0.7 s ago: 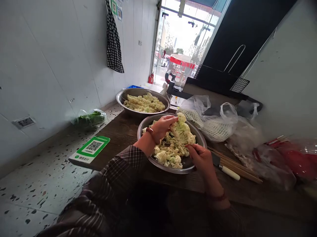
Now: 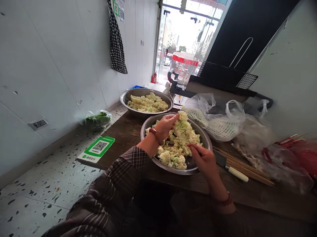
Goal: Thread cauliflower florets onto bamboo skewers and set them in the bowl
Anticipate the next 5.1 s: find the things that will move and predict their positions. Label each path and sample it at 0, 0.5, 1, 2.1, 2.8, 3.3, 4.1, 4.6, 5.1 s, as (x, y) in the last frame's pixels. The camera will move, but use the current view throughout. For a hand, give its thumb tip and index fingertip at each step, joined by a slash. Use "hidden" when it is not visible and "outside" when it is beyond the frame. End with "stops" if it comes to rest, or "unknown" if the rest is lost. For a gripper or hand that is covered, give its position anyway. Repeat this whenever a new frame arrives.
bamboo skewer loaded with cauliflower: (185, 131) (188, 134) (188, 132) (192, 116) (137, 102) stops
small white cauliflower floret: (183, 116) (187, 119) (187, 118) (183, 111) (127, 96) (128, 100) (127, 100) hidden hidden
left hand: (184, 115)/(182, 121) (187, 119)/(185, 123) (188, 119)/(186, 122) (150, 119)/(150, 116) (134, 139)/(136, 137) (135, 141)/(138, 138) (134, 142)/(137, 140) (133, 142)/(137, 139) (134, 146)/(137, 141)
right hand: (190, 147)/(186, 146) (192, 148)/(192, 158) (191, 145)/(193, 157) (199, 135)/(197, 133) (141, 103)/(141, 107) (142, 109)/(142, 112) (132, 110)/(130, 112) (147, 100)/(146, 95) (145, 102)/(148, 104)

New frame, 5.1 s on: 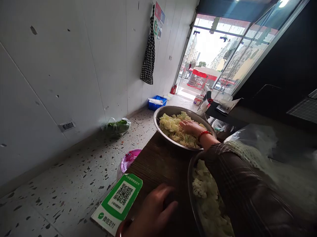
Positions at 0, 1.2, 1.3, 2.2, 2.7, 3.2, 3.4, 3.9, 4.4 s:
left hand: (175, 206)/(175, 191) (191, 198)/(175, 173) (219, 205)/(194, 173) outside/(282, 174) outside/(297, 184) (316, 204)/(288, 187) (308, 202)/(283, 186) (306, 199)/(282, 184) (293, 190)/(278, 179)
right hand: (181, 122)/(181, 124) outside outside outside/(286, 234) outside outside outside outside outside

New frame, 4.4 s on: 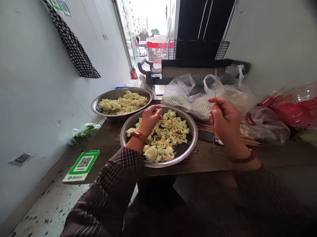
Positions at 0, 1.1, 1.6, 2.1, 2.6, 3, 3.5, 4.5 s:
thin bamboo skewer: (215, 107) (186, 135) (187, 138) (187, 136) (187, 134) (186, 132) (185, 133) (183, 128)
large cauliflower floret: hidden hidden (157, 115) (158, 114) (166, 115) (167, 115) (171, 115) (165, 112)
left hand: (163, 110)/(162, 108) (156, 132)/(159, 133) (161, 112)/(158, 118) (162, 110)/(160, 116) (169, 114)/(169, 118) (167, 113)/(165, 118) (168, 113)/(167, 115) (163, 111)/(161, 112)
right hand: (213, 106)/(207, 102) (178, 120)/(173, 115) (179, 120)/(174, 115) unknown

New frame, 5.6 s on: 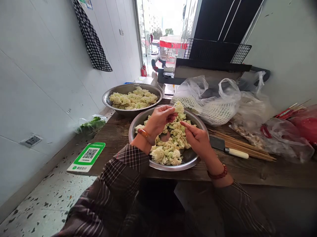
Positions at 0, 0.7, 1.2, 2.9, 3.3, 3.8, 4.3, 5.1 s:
thin bamboo skewer: (191, 134) (192, 133) (192, 132) (198, 138) (201, 141) (201, 141) (194, 137) (190, 134)
large cauliflower floret: (179, 108) (181, 110) (181, 110) (196, 115) (200, 115) (199, 116) (187, 119) (185, 121)
left hand: (177, 109)/(175, 111) (179, 111)/(177, 113) (180, 113)/(176, 116) (188, 116)/(189, 120) (178, 134)/(183, 136) (185, 134)/(183, 139) (173, 107)/(171, 111) (176, 110)/(176, 110)
right hand: (186, 130)/(179, 123) (186, 129)/(180, 123) (187, 129)/(181, 123) (194, 123)/(188, 123) (197, 122)/(193, 123) (196, 122)/(191, 122) (187, 128)/(182, 129) (184, 130)/(180, 130)

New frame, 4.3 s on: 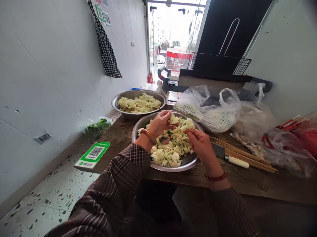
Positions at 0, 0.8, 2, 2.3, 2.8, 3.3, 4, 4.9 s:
slender green-stemmed cauliflower floret: (173, 119) (173, 115) (178, 116) (177, 114) (174, 113) (174, 113) (175, 113) (177, 113)

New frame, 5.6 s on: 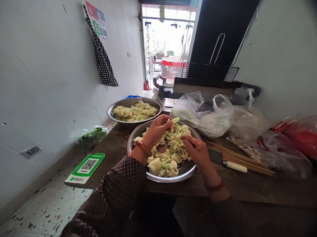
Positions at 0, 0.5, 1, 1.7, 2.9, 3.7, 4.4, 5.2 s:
thin bamboo skewer: (189, 144) (189, 144) (190, 143) (190, 144) (191, 142) (188, 142) (194, 143) (195, 148)
large cauliflower floret: (185, 131) (185, 131) (186, 130) (186, 132) (187, 129) (183, 130) (191, 128) (191, 127)
slender green-stemmed cauliflower floret: (175, 121) (174, 121) (175, 119) (175, 121) (179, 127) (178, 129) (184, 127) (184, 126)
left hand: (175, 123)/(172, 121) (174, 120)/(170, 119) (177, 122)/(172, 119) (176, 123)/(172, 121) (179, 123)/(180, 123) (181, 126)/(176, 129) (175, 132)/(176, 133) (176, 133)/(175, 132)
right hand: (183, 140)/(179, 139) (184, 141)/(179, 138) (185, 139)/(180, 137) (185, 141)/(181, 139) (185, 138)/(180, 137) (184, 139)/(179, 137) (190, 135)/(186, 133) (190, 135)/(185, 134)

